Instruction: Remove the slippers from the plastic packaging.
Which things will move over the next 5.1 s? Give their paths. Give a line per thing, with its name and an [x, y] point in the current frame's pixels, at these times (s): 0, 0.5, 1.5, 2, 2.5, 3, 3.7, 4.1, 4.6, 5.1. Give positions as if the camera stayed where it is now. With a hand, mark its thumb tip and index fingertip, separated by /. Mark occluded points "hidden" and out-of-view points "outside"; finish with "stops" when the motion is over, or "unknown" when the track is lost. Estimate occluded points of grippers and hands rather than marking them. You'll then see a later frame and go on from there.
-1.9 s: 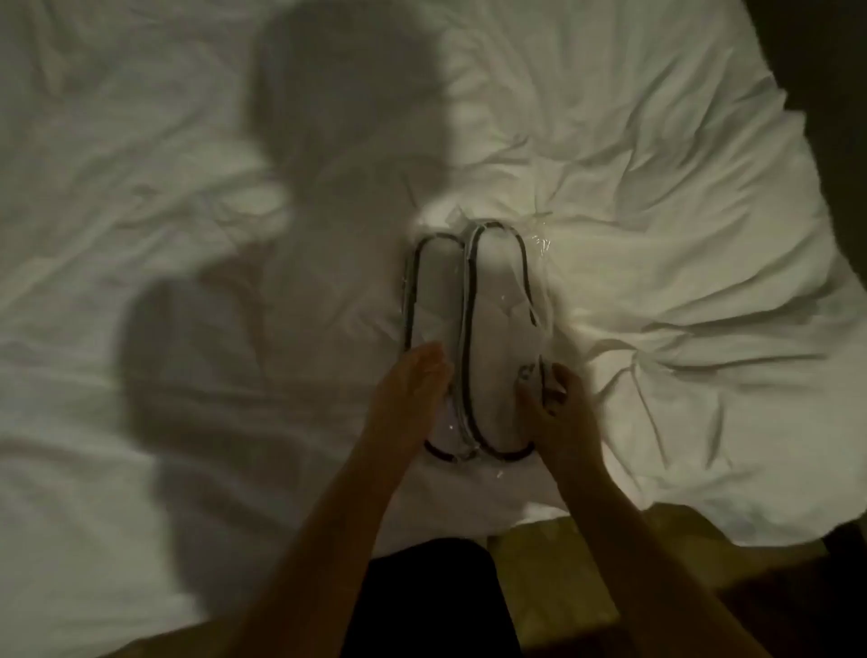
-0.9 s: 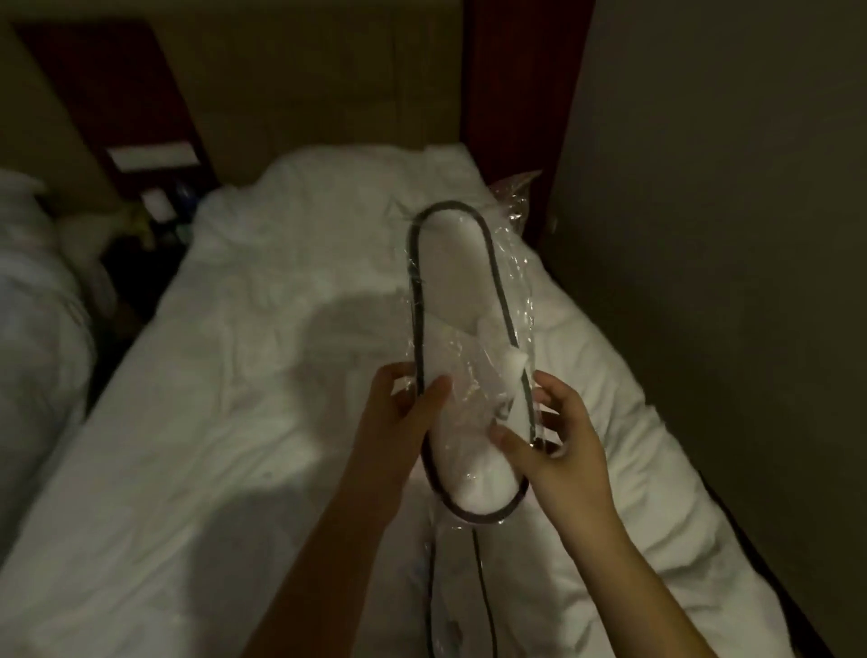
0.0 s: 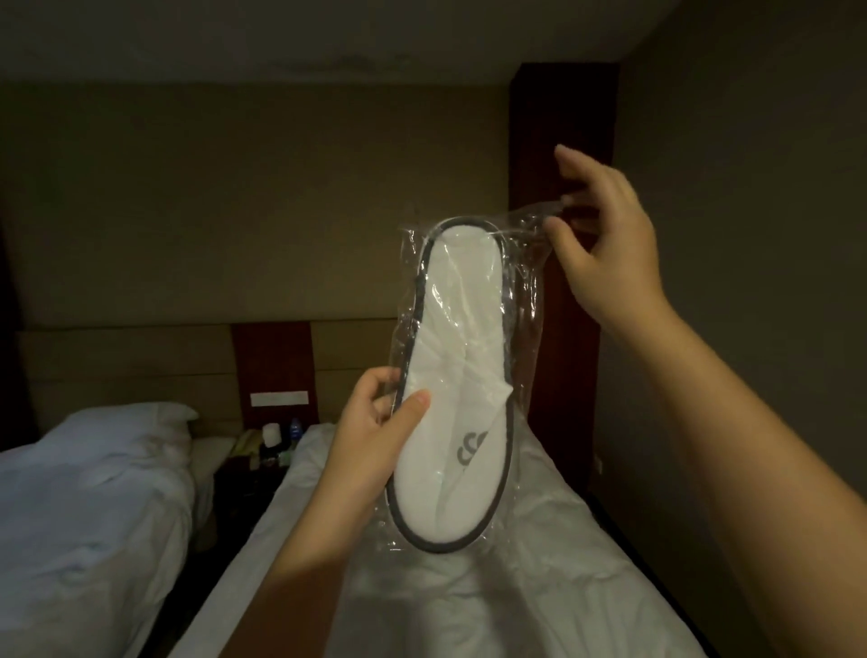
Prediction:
white slipper with dark trim: [457, 384] [446, 398] [442, 428] [498, 307] [540, 333] [447, 391] [458, 465] [478, 488] [503, 475] [642, 512]
white slipper with dark trim: hidden hidden hidden hidden hidden [420, 325] [470, 368] [490, 390] [595, 408] [752, 464]
clear plastic slipper bag: [463, 376] [452, 391] [439, 425] [401, 441] [312, 416] [418, 527] [433, 541] [416, 572] [468, 561] [652, 622]
left hand: [424, 391]/[412, 374] [406, 409]/[400, 387] [400, 444]/[391, 418] [350, 462]/[349, 437] [215, 387]/[199, 434] [407, 429]/[390, 432] [398, 444]/[395, 427] [405, 444]/[405, 414] [439, 440]/[440, 414] [593, 470]/[591, 449]
right hand: [548, 221]/[559, 155] [514, 193]/[503, 203] [475, 303]/[489, 308] [606, 170]/[592, 198] [694, 327]/[663, 344] [593, 390]/[568, 404] [505, 419]/[471, 440] [537, 468]/[484, 454] [571, 421]/[590, 363] [741, 464]/[812, 402]

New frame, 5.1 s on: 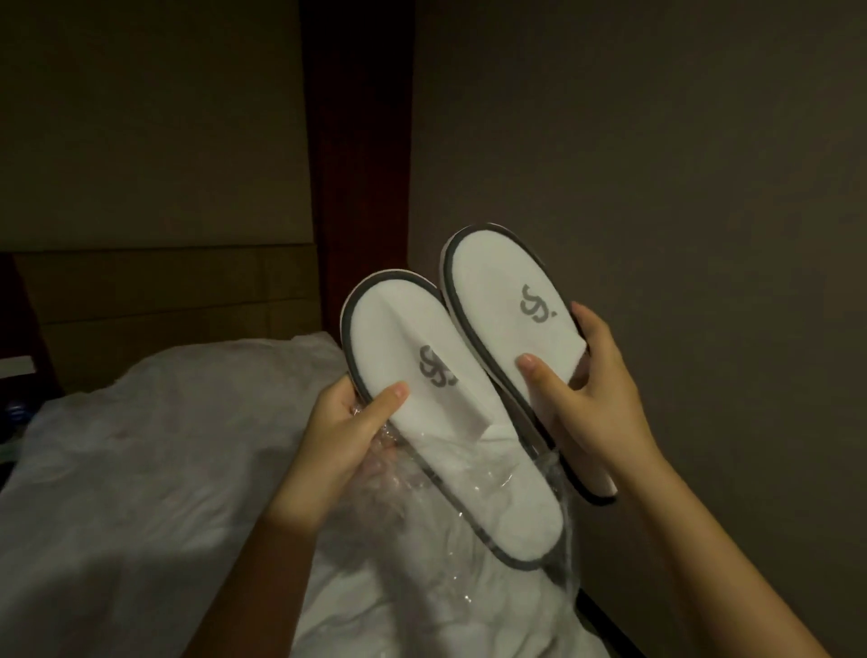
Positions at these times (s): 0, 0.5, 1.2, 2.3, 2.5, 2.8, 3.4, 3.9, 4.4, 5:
white slipper with dark trim: [450, 417] [744, 401] [798, 389] [659, 337] [647, 323] [662, 319] [689, 337] [672, 277] [669, 274] [653, 274]
white slipper with dark trim: [531, 355] [850, 382] [863, 378] [672, 307] [681, 302] [693, 303] [690, 303] [665, 231] [665, 238] [615, 278]
clear plastic slipper bag: [461, 509] [743, 467] [780, 426] [678, 377] [666, 363] [691, 377] [678, 374] [675, 340] [676, 343] [647, 379]
left hand: [406, 386]/[404, 366] [709, 357]/[693, 347] [769, 357]/[768, 356] [641, 329]/[632, 325] [643, 325]/[629, 330] [667, 318]/[638, 331] [660, 316]/[653, 316] [656, 289]/[636, 293] [647, 297]/[636, 277] [615, 336]/[612, 340]
right hand: [525, 357]/[570, 298] [853, 366]/[859, 357] [860, 365]/[849, 353] [675, 297]/[646, 287] [686, 290]/[658, 283] [694, 295]/[673, 280] [689, 303]/[675, 284] [681, 286]/[657, 277] [663, 292]/[663, 278] [658, 297]/[656, 286]

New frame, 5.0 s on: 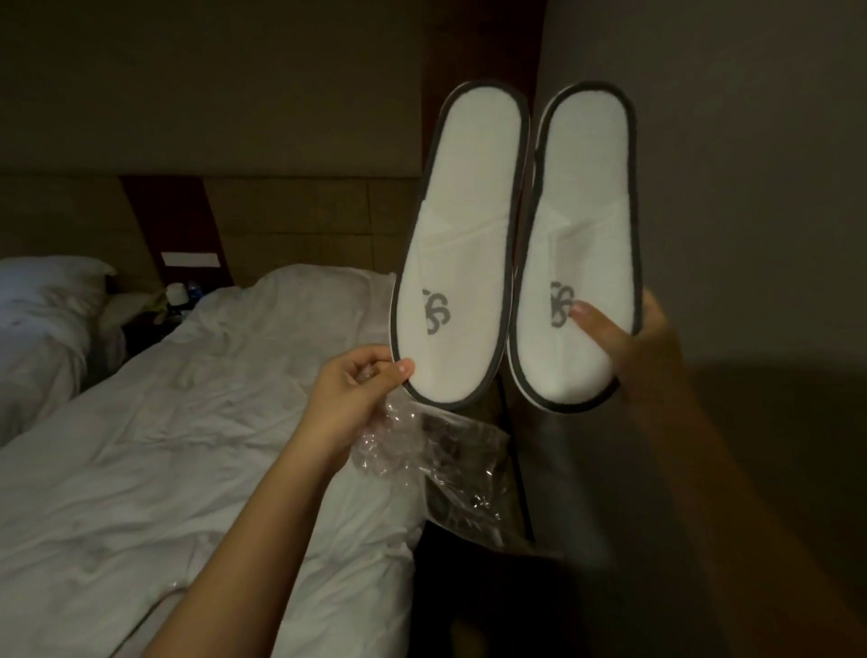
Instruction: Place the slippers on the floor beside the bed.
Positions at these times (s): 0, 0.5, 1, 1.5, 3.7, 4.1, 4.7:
white slipper with dark trim: [580, 251] [553, 426] [535, 594] outside hidden outside outside
white slipper with dark trim: [463, 247] [474, 428] [468, 581] outside hidden outside outside
clear plastic slipper bag: [444, 468] [464, 603] outside outside hidden outside [487, 596]
left hand: [409, 364]/[404, 369] [444, 510]/[433, 524] outside outside unknown
right hand: [572, 306]/[592, 280] [554, 470]/[570, 448] [537, 638]/[548, 617] outside unknown

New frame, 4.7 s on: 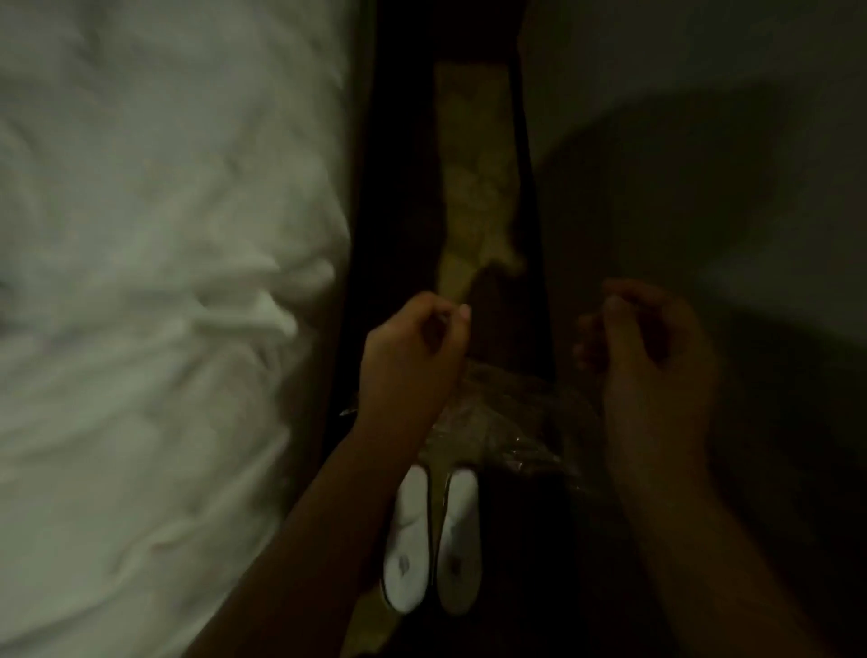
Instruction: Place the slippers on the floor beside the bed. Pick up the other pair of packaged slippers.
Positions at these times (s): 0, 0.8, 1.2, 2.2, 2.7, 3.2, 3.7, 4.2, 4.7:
clear plastic slipper bag: [488, 423] hidden hidden hidden hidden hidden outside outside hidden

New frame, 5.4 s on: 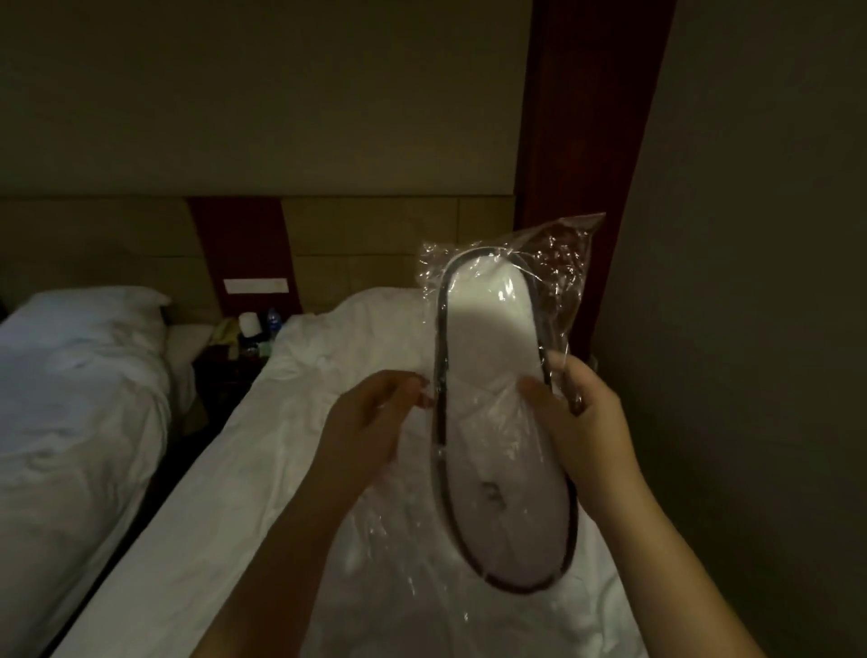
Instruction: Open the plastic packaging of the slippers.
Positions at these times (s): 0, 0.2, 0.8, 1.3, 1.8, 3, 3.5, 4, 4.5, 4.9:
clear plastic slipper bag: [400, 522] [398, 512] outside outside outside stops
pair of white slippers: [501, 418] [507, 417] outside outside outside [433, 351] [424, 359] [399, 417] [410, 439] [427, 432]
clear plastic slipper bag: [505, 404] [511, 402] outside outside outside [442, 323] [431, 338] [406, 382] [415, 427] [430, 410]
left hand: [408, 377]/[426, 385] [399, 347]/[416, 374] [383, 653]/outside outside outside [390, 280]/[401, 241] [385, 280]/[393, 246] [364, 337]/[371, 287] [387, 358]/[383, 304] [380, 379]/[368, 313]
right hand: [519, 379]/[517, 357] [529, 370]/[527, 349] outside outside outside [619, 43]/[604, 19] [463, 9]/outside outside [533, 23]/[461, 43] [490, 127]/[466, 134]

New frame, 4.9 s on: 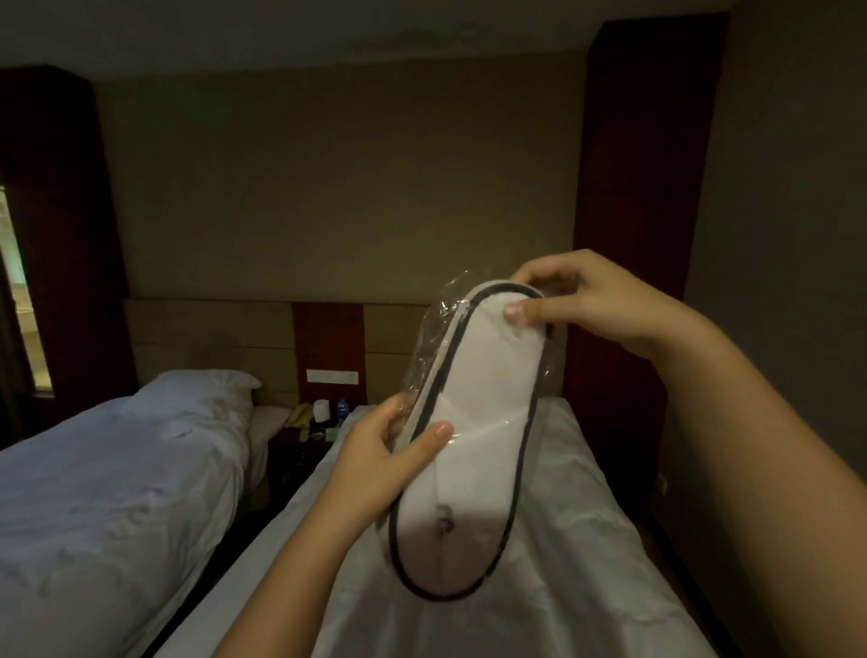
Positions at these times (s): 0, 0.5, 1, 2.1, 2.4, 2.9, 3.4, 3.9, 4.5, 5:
pair of white slippers: [467, 441] [544, 290] [543, 306] [517, 406] [502, 432] [506, 470] outside outside outside outside
clear plastic slipper bag: [470, 437] [446, 455] [420, 443] [390, 502] [383, 439] [367, 491] outside outside outside outside
left hand: [446, 426]/[440, 394] [415, 467]/[414, 451] [377, 457]/[384, 462] [376, 541]/[388, 544] [382, 468]/[384, 457] [367, 511]/[378, 499] outside outside outside outside
right hand: [503, 313]/[495, 310] [648, 169]/[638, 168] [652, 212]/[642, 214] [597, 307]/[592, 306] [565, 328]/[564, 326] [548, 381]/[551, 380] [525, 559]/[523, 559] outside outside [494, 624]/[499, 612]

